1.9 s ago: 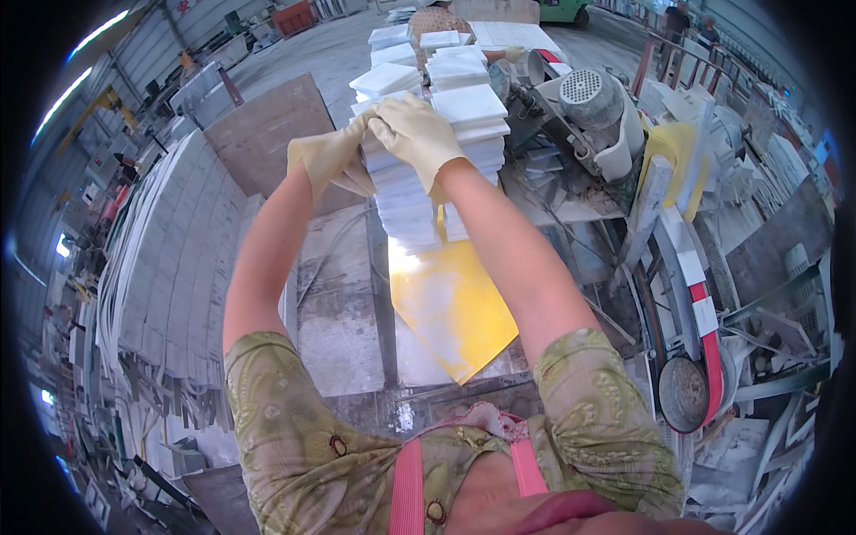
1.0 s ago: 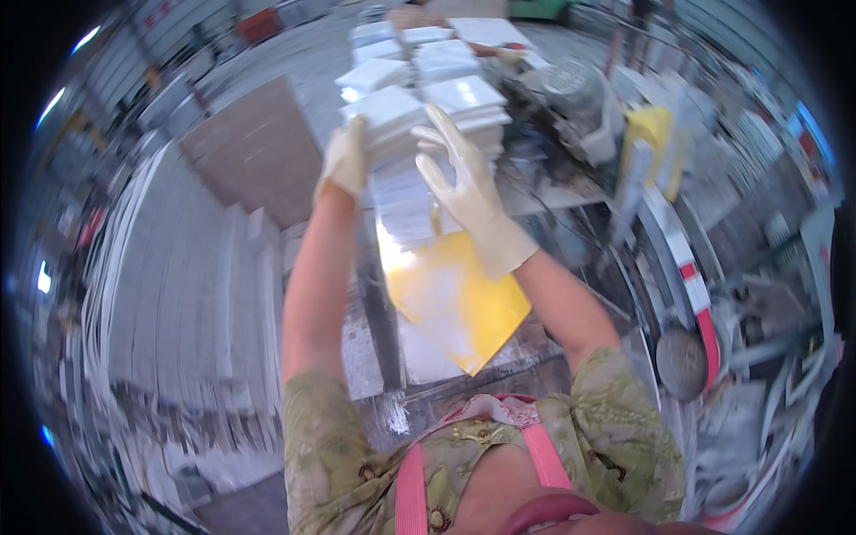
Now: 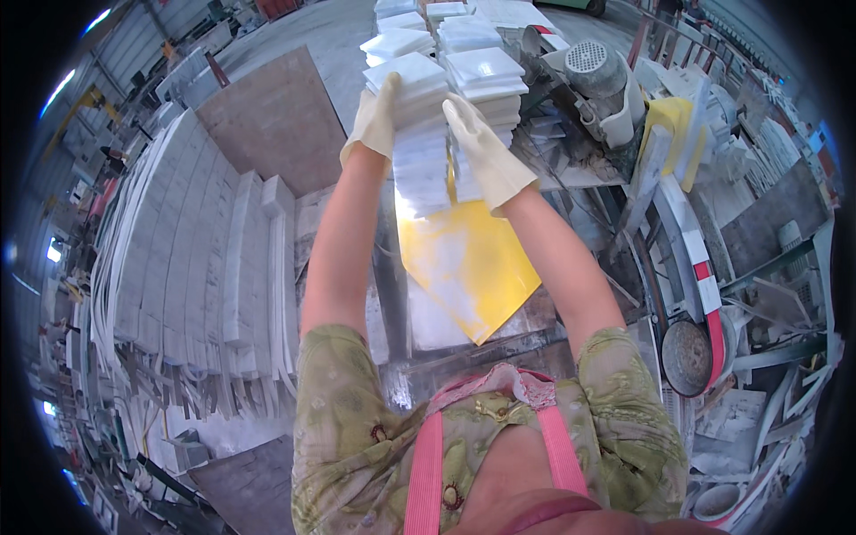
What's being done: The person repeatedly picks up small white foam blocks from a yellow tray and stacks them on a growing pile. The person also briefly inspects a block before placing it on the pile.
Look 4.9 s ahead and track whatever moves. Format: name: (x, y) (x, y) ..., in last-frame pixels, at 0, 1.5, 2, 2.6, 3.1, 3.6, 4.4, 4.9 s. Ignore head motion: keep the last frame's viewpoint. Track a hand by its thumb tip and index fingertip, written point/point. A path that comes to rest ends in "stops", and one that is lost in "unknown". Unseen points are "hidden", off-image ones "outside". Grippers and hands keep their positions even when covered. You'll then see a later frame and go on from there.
white square tile: (709, 294) (709, 294) (709, 294) (714, 307) (716, 299) (695, 264) (596, 252) (458, 273)
left hand: (395, 72)/(387, 87) (392, 183)/(393, 170) (527, 266)/(514, 258) (531, 269)/(516, 270) (541, 273)/(522, 263) (549, 273)/(526, 262) (547, 266)/(524, 259) (490, 259)/(465, 274)
right hand: (445, 108)/(449, 93) (600, 286)/(600, 267) (694, 327)/(713, 310) (693, 331)/(708, 300) (705, 307)/(713, 286) (688, 277)/(690, 246) (600, 243)/(587, 247) (465, 300)/(468, 278)

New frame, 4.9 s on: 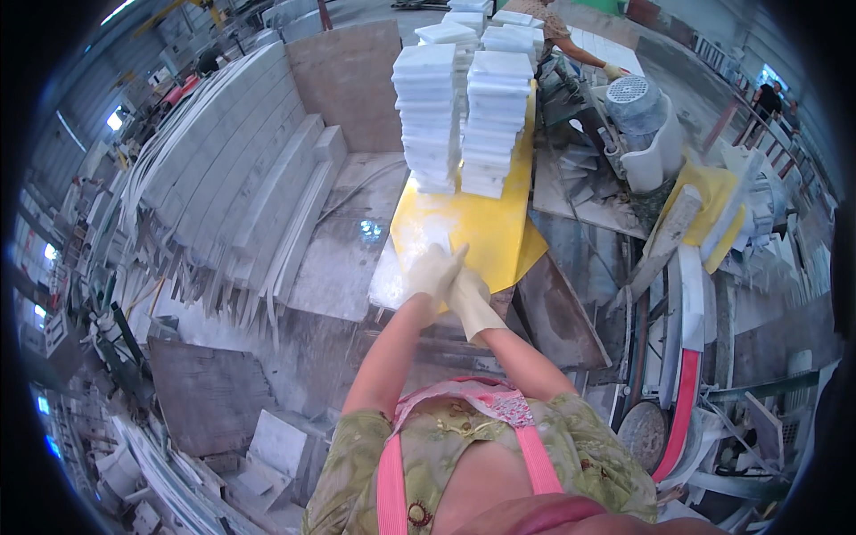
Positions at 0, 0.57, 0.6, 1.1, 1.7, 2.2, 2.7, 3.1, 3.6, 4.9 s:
white square tile: (693, 332) (693, 332) (693, 332) (693, 332) (693, 332) (698, 340) (696, 313) (698, 314) (503, 258) (440, 261)
left hand: (463, 247)/(440, 256) (443, 252)/(423, 251) (440, 252)/(421, 251) (440, 244)/(431, 242) (432, 243)/(420, 241) (433, 243)/(421, 241) (432, 242)/(417, 242) (441, 245)/(423, 247) (427, 235)/(416, 234) (436, 238)/(427, 251)
right hand: (435, 282)/(448, 265) (640, 320)/(652, 309) (655, 326)/(669, 317) (659, 358)/(685, 349) (675, 368)/(692, 351) (673, 348)/(691, 329) (678, 319)/(687, 298) (685, 309)/(690, 307) (498, 245)/(490, 240) (420, 285)/(437, 253)

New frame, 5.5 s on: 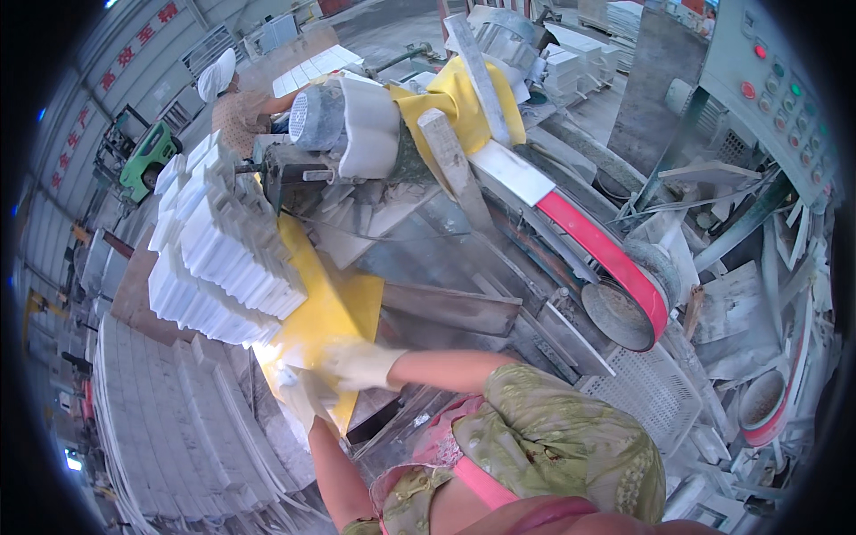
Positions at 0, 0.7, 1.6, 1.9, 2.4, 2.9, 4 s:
left hand: (307, 373)/(302, 378) (298, 376)/(289, 377) (298, 375)/(285, 376) (296, 374)/(284, 377) (293, 376)/(280, 380) (297, 375)/(283, 378) (293, 385)/(278, 387)
right hand: (338, 378)/(334, 367) (517, 229)/(527, 196) (524, 229)/(532, 202) (526, 230)/(534, 203) (529, 231)/(537, 206) (532, 230)/(542, 207) (486, 180)/(494, 158)

